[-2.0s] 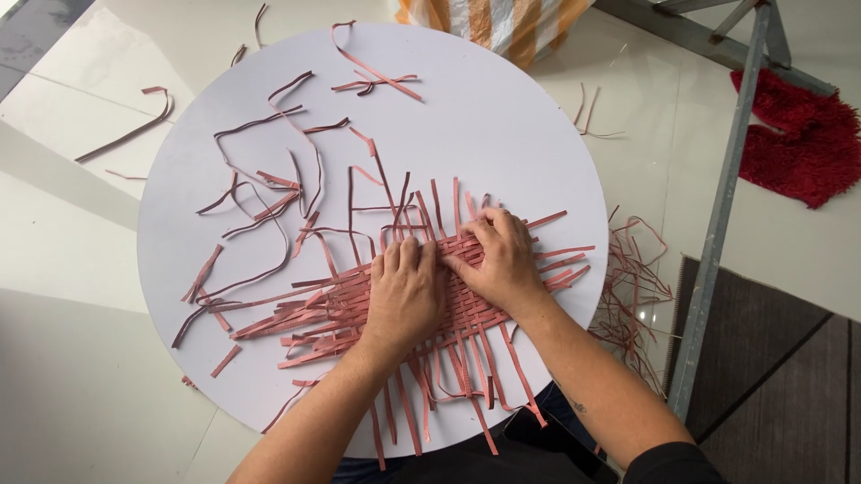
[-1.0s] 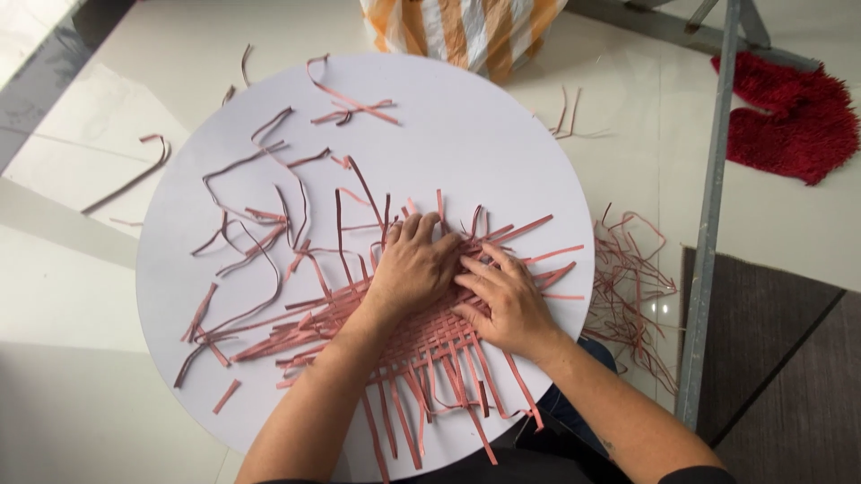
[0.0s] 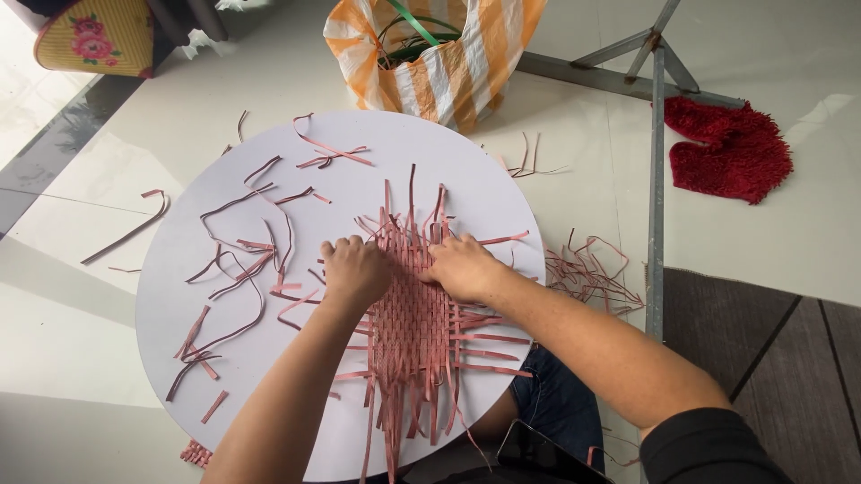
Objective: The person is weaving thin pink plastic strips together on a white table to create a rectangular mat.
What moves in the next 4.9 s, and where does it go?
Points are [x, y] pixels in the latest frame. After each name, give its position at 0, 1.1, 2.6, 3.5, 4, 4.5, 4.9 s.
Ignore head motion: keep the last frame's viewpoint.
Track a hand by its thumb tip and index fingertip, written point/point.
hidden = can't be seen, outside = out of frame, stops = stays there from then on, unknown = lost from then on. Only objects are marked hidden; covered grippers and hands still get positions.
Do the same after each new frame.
pink woven mat: [409, 307] [411, 325] [406, 318] [408, 327] stops
left hand: [388, 258]/[370, 259] [383, 282]/[359, 274] [379, 287]/[361, 278] [376, 291]/[379, 282] [394, 292]/[384, 283] [397, 280]/[388, 280] [395, 285]/[388, 281]
right hand: [438, 282]/[426, 281] [397, 276]/[406, 255] [391, 281]/[391, 268] [388, 301]/[407, 262] [389, 302]/[408, 268] stops

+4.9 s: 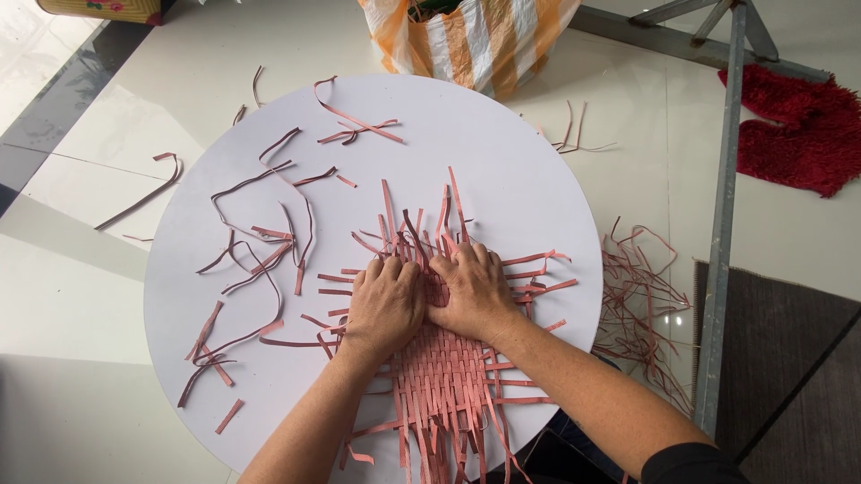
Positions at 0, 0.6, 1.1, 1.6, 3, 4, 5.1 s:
left hand: [420, 287]/[412, 280] [383, 296]/[386, 283] [388, 311]/[381, 284] [392, 306]/[380, 287] [391, 307]/[384, 298] [398, 303]/[376, 265] [399, 296]/[385, 275]
right hand: [417, 306]/[440, 274] [417, 302]/[438, 272] [421, 294]/[434, 268] [412, 302]/[409, 288] [439, 302]/[443, 280] [412, 288]/[401, 264] [410, 287]/[400, 272]

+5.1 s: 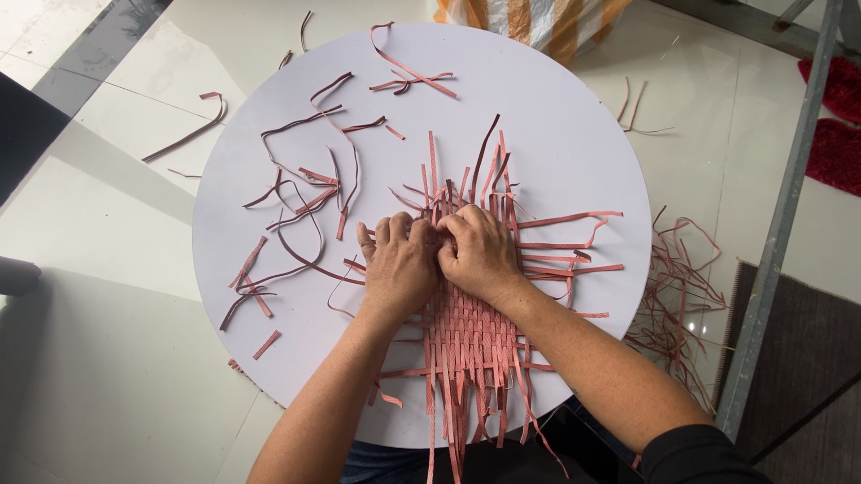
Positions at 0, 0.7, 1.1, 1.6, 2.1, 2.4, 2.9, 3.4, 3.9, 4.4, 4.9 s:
left hand: [438, 254]/[425, 232] [427, 252]/[431, 236] [443, 248]/[444, 232] [449, 240]/[448, 229] [454, 241]/[446, 232] [454, 241]/[446, 233] [455, 242]/[448, 236] [459, 249]/[452, 241] [471, 250]/[461, 249] [504, 319]/[488, 254] [504, 319]/[499, 258]
right hand: [450, 247]/[442, 231] [456, 258]/[475, 225] [457, 260]/[476, 224] [463, 262]/[476, 223] [470, 265]/[474, 228] [469, 264]/[475, 231] [468, 264]/[478, 235] [492, 273]/[509, 236] [525, 287]/[521, 263] [525, 279]/[522, 255] [525, 276]/[521, 254]

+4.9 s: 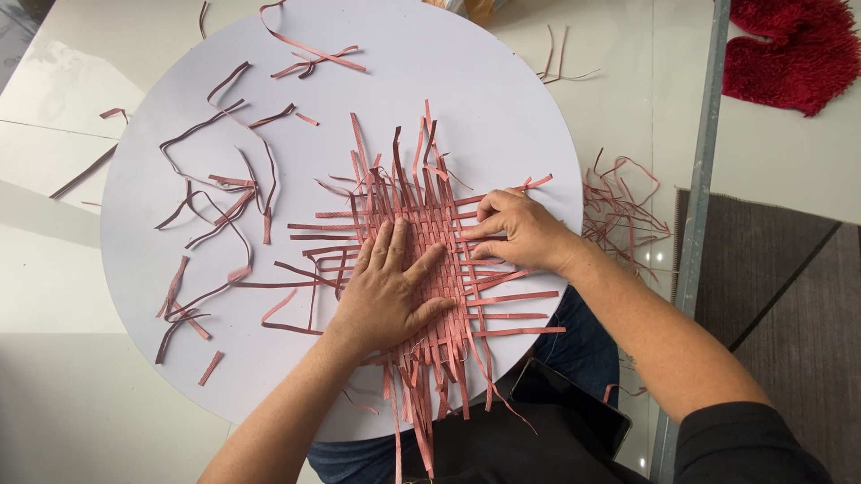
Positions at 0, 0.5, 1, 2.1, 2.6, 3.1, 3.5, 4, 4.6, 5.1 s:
pink woven mat: [420, 278] [414, 277] [414, 281] [412, 294] [409, 290] [407, 285] [412, 285] [416, 295] [416, 297] [424, 286]
left hand: [453, 307]/[439, 245] [451, 303]/[449, 250] [450, 304]/[452, 252] [462, 321]/[462, 265] [456, 310]/[456, 263] [455, 309]/[452, 263] [455, 309]/[451, 265] [426, 267]/[432, 261] [444, 339]/[425, 290] [467, 281]/[434, 230]
right hand: [472, 256]/[464, 235] [464, 257]/[457, 238] [452, 259]/[446, 231] [457, 339]/[465, 320] [455, 323]/[462, 307] [456, 317]/[466, 306] [457, 316]/[465, 302] [472, 313]/[475, 299] [449, 372]/[457, 295] [496, 352]/[504, 302]

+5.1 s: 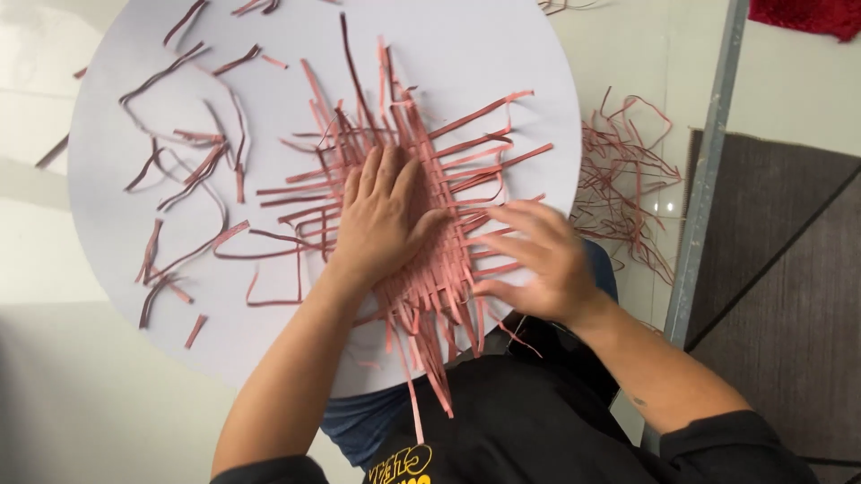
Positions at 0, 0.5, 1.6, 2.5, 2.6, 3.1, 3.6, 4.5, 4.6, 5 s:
thin pink plastic strip: hidden hidden [629, 189] [418, 173] [408, 180] [341, 164] [361, 179] [416, 169] [455, 167] [394, 102]
left hand: [449, 215]/[414, 163] [451, 215]/[415, 164] [445, 211]/[436, 169] [369, 183]/[368, 156] [365, 182]/[368, 160] [320, 155]/[336, 151] [297, 158]/[336, 164] [340, 164]/[350, 155] [357, 169]/[361, 159] [389, 184]/[359, 166]
right hand: [479, 285]/[487, 234] [585, 207]/[597, 207] [652, 201]/[647, 194] [457, 202]/[448, 196] [436, 202]/[426, 195] [392, 250]/[381, 240] [419, 199]/[400, 190] [447, 186]/[430, 159] [510, 168]/[472, 157] [426, 134]/[397, 130]

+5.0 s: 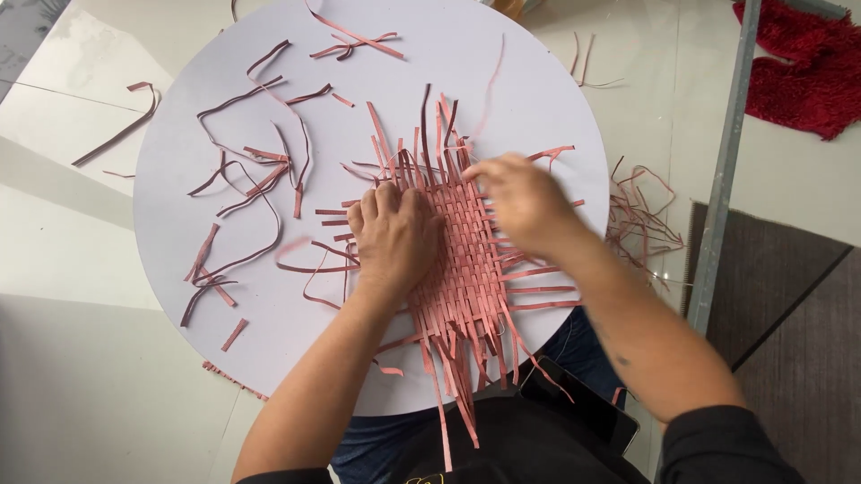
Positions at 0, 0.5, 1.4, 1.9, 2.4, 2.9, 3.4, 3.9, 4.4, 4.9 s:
thin pink plastic strip: [471, 151] [429, 176] [429, 175] [411, 183] [404, 177] [407, 179] [407, 180] hidden hidden hidden
left hand: [438, 221]/[413, 202] [437, 218]/[412, 197] [425, 217]/[409, 211] [425, 217]/[406, 210] [422, 216]/[396, 202] [421, 224]/[390, 201] [418, 222]/[390, 208] [427, 220]/[395, 207] [435, 215]/[430, 200] [444, 213]/[430, 199]
right hand: [497, 180]/[468, 174] [444, 211]/[439, 183] [446, 207]/[442, 185] [434, 207]/[420, 186] [430, 200]/[423, 187] [425, 198]/[423, 187] [425, 199]/[424, 191] [445, 206]/[455, 184] [443, 205]/[457, 176] [449, 199]/[465, 183]

